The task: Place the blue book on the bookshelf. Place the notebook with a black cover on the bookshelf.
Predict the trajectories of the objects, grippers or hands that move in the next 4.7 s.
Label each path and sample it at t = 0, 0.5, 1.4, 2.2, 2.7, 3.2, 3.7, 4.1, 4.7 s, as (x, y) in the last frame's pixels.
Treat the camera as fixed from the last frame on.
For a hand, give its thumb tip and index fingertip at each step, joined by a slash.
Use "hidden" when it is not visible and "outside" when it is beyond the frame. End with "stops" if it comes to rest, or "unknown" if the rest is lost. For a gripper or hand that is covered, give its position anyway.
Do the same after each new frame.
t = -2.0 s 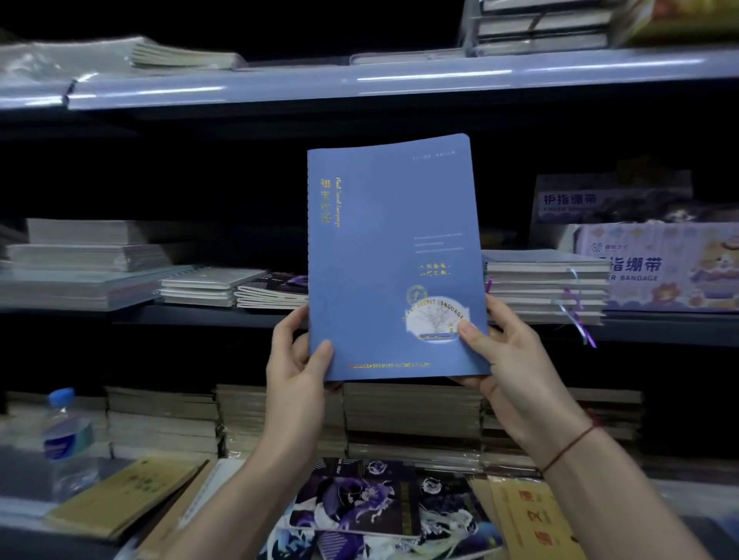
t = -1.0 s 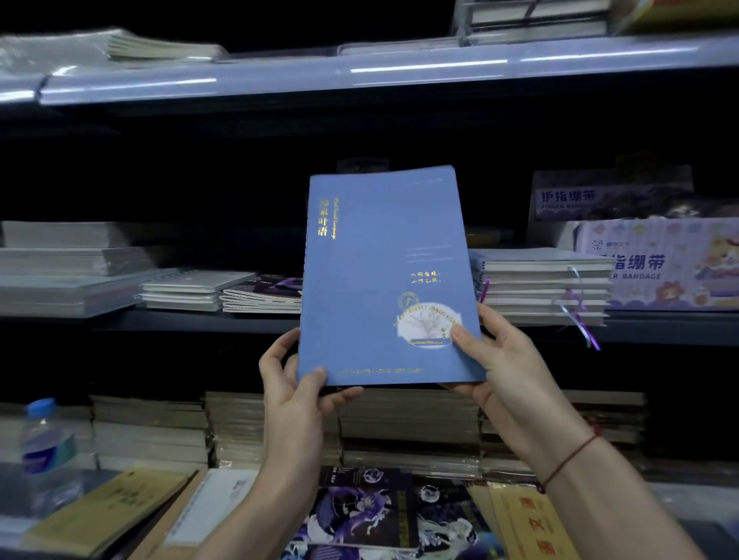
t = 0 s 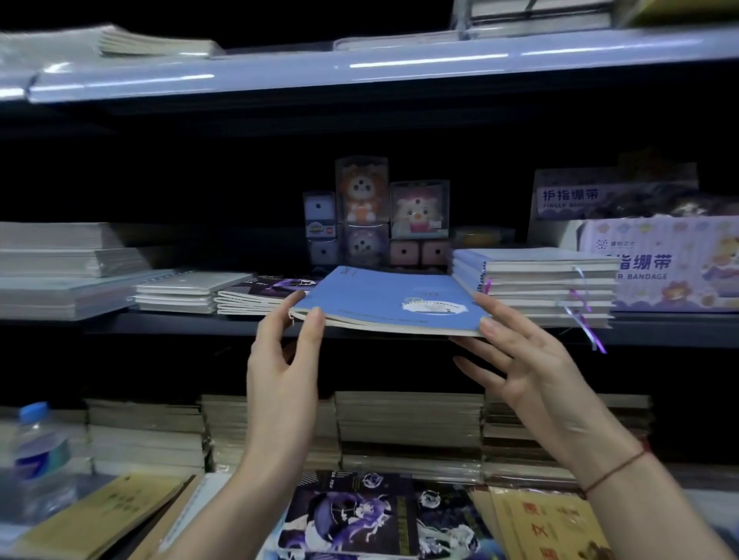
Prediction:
left hand: (311, 308)/(306, 281) (308, 308)/(309, 289) (332, 321)/(311, 274) (337, 320)/(304, 276) (334, 325)/(312, 280) (351, 349)/(314, 300) (317, 403)/(329, 389) (327, 435)/(338, 431) (308, 499)/(322, 500)
right hand: (488, 328)/(467, 293) (483, 313)/(479, 301) (474, 296)/(485, 309) (473, 296)/(483, 312) (474, 299)/(483, 311) (471, 326)/(475, 332) (422, 406)/(410, 398) (413, 450)/(407, 445) (442, 505)/(448, 508)

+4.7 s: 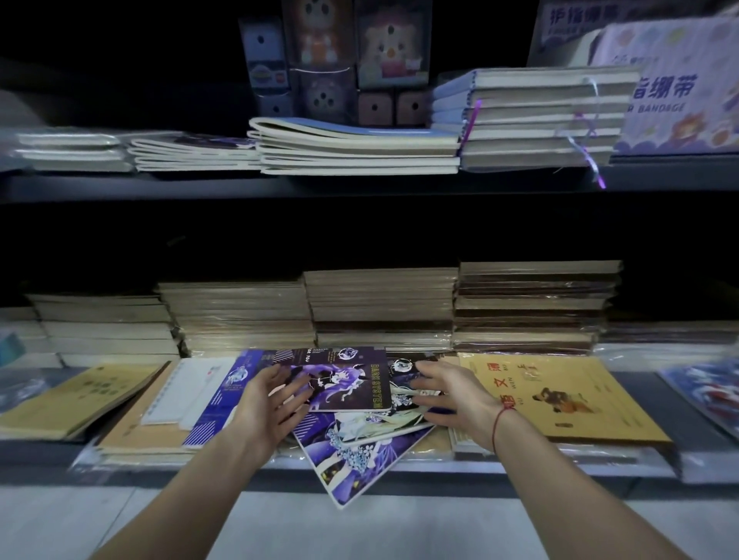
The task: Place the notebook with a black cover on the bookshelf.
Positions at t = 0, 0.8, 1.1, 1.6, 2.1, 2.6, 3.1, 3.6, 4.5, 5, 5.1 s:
black notebook with purple-haired anime girl: (335, 379) (325, 379) (333, 381) (349, 382) (369, 353) (366, 338) (370, 223) (365, 200) (304, 45) (289, 42) (283, 28)
left hand: (281, 368)/(297, 369) (277, 388)/(261, 381) (289, 388)/(263, 380) (313, 373)/(315, 366) (306, 331)/(317, 339) (332, 339)/(320, 314) (293, 264)/(297, 266) (299, 223)/(306, 215) (220, 90)/(236, 77) (206, 86)/(207, 73) (204, 67)/(221, 57)
right hand: (413, 364)/(419, 366) (381, 374)/(386, 367) (383, 379)/(390, 375) (397, 386)/(398, 384) (416, 345)/(422, 339) (402, 286)/(396, 282) (414, 155)/(450, 103) (468, 176)/(513, 141) (365, 36)/(341, 47) (361, 111)/(346, 90) (356, 102)/(342, 82)

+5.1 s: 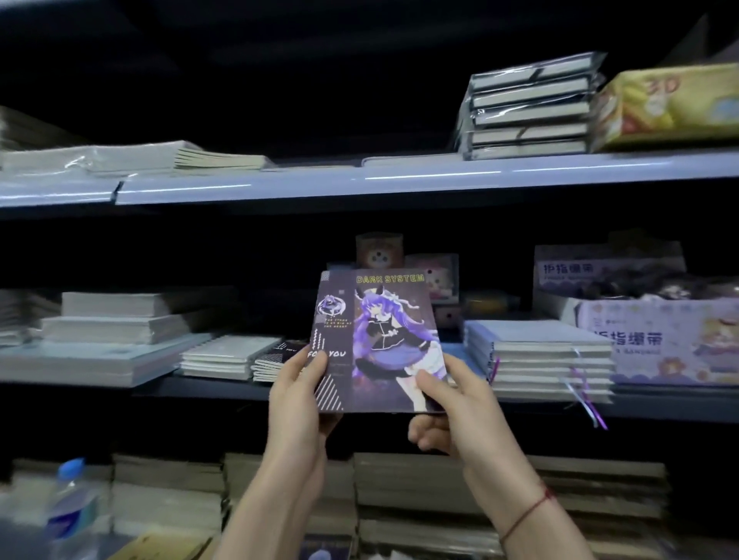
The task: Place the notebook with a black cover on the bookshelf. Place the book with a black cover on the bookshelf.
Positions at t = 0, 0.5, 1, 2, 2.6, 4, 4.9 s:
black notebook with purple-haired anime girl: (378, 341) (387, 325) (332, 323) (299, 358) (306, 352) (299, 357) (299, 357)
left hand: (329, 354)/(336, 342) (366, 378)/(366, 360) (311, 365)/(306, 361) (273, 376)/(253, 349) (328, 393)/(308, 352) (293, 542)/(301, 532) outside
right hand: (417, 375)/(408, 360) (418, 357)/(412, 339) (415, 372)/(412, 345) (422, 380)/(413, 361) (410, 376)/(405, 359) (396, 495)/(382, 488) outside

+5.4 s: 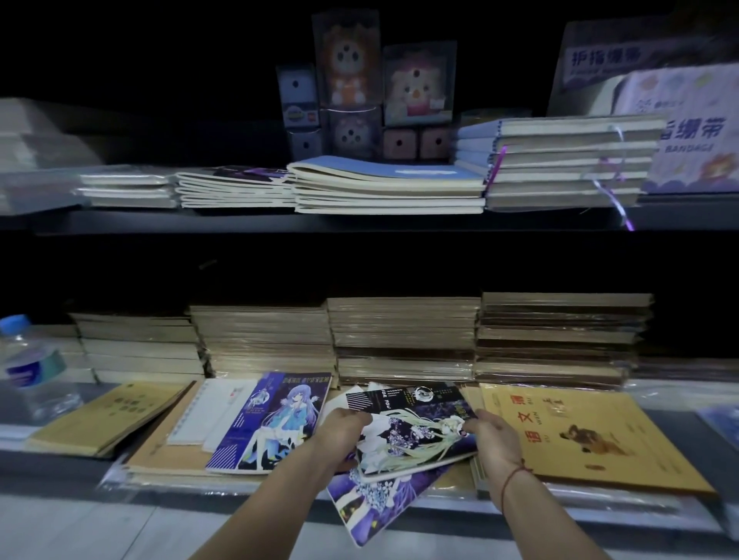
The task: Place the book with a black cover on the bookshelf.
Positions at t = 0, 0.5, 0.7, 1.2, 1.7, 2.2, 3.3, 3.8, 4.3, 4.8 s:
black notebook with blonde anime girl: (412, 431) (414, 428) (415, 423) (413, 410) (420, 416) (408, 380) (380, 352) (308, 244) (311, 154) (364, 90)
left hand: (368, 413)/(366, 418) (363, 413)/(364, 421) (362, 418)/(361, 418) (364, 425)/(360, 392) (396, 409)/(390, 380) (367, 385)/(363, 375) (335, 323)/(348, 342) (232, 229)/(259, 244) (219, 135)/(242, 132) (293, 170)/(307, 153)
right hand: (467, 429)/(463, 417) (468, 434)/(467, 421) (464, 434)/(474, 416) (463, 435)/(474, 417) (465, 430)/(475, 417) (447, 385)/(441, 392) (425, 321)/(420, 314) (397, 292)/(390, 285) (397, 219)/(380, 218) (424, 181)/(408, 168)

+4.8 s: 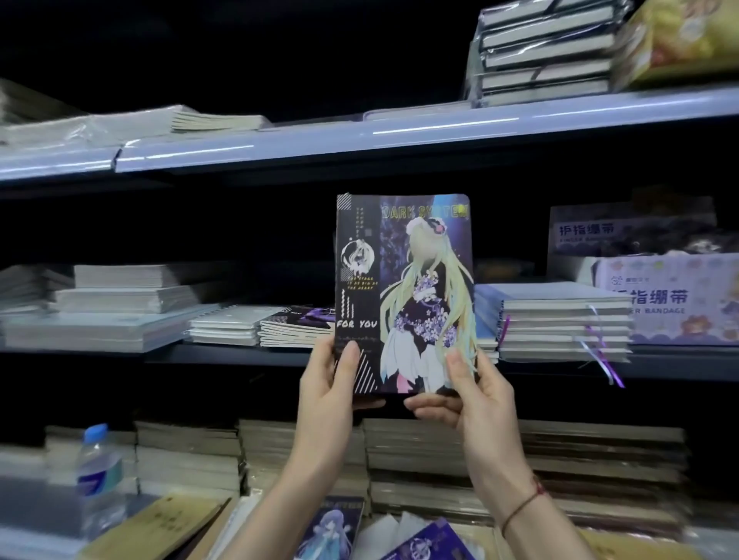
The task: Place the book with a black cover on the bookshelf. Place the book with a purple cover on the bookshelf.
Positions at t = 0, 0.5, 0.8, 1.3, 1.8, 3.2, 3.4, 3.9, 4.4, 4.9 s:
black notebook with blonde anime girl: (405, 296) (383, 300) (322, 291) (291, 300) (311, 317) (310, 316) (303, 320) stops
left hand: (355, 344)/(365, 331) (326, 360)/(335, 369) (271, 342)/(285, 338) (238, 317)/(252, 317) (273, 303)/(275, 318) (254, 336)/(257, 323) (267, 389)/(267, 371) (331, 449)/(334, 436) (343, 494)/(351, 485) (362, 542)/(367, 545)
right hand: (448, 352)/(436, 339) (426, 354)/(410, 353) (436, 362)/(419, 350) (424, 367)/(407, 357) (410, 371)/(394, 361) (407, 386)/(391, 376) (408, 390)/(394, 380) (434, 429)/(421, 420) (459, 500)/(447, 489) outside

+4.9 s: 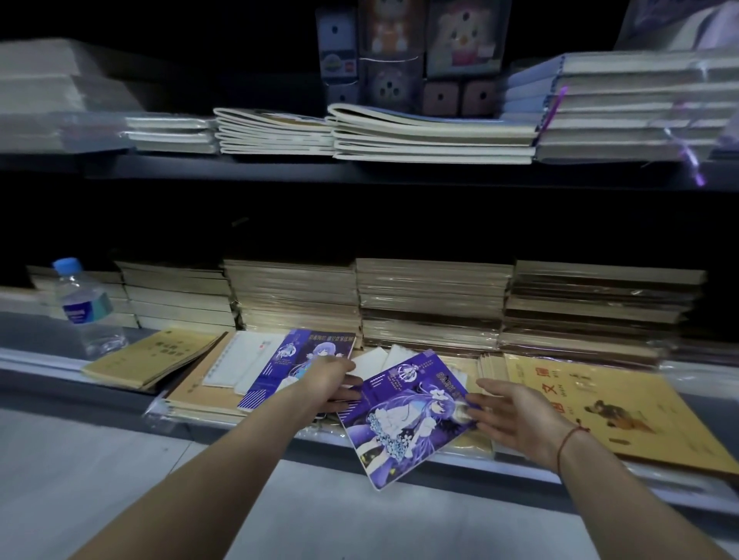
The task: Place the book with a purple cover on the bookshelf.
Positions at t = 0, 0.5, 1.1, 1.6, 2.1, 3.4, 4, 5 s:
purple notebook with anime girl in white dress: (406, 418) (411, 416) (413, 414) (434, 373) (492, 383) (471, 401) (456, 406) (456, 406)
small white spiral notepad: (400, 356) (400, 356) (400, 356) (400, 356) (400, 356) (385, 341) (418, 295) (403, 282)
left hand: (352, 361)/(357, 365) (380, 417)/(366, 380) (376, 383)/(375, 375) (390, 368)/(390, 372) (355, 382)/(362, 365) (344, 337)/(340, 332) (384, 340)/(399, 342) (368, 302)/(356, 317)
right hand: (481, 386)/(473, 386) (485, 390)/(478, 393) (479, 388)/(472, 394) (473, 368)/(467, 383) (531, 397)/(536, 371) (508, 413)/(511, 382) (421, 310)/(433, 286) (431, 323)/(434, 322)

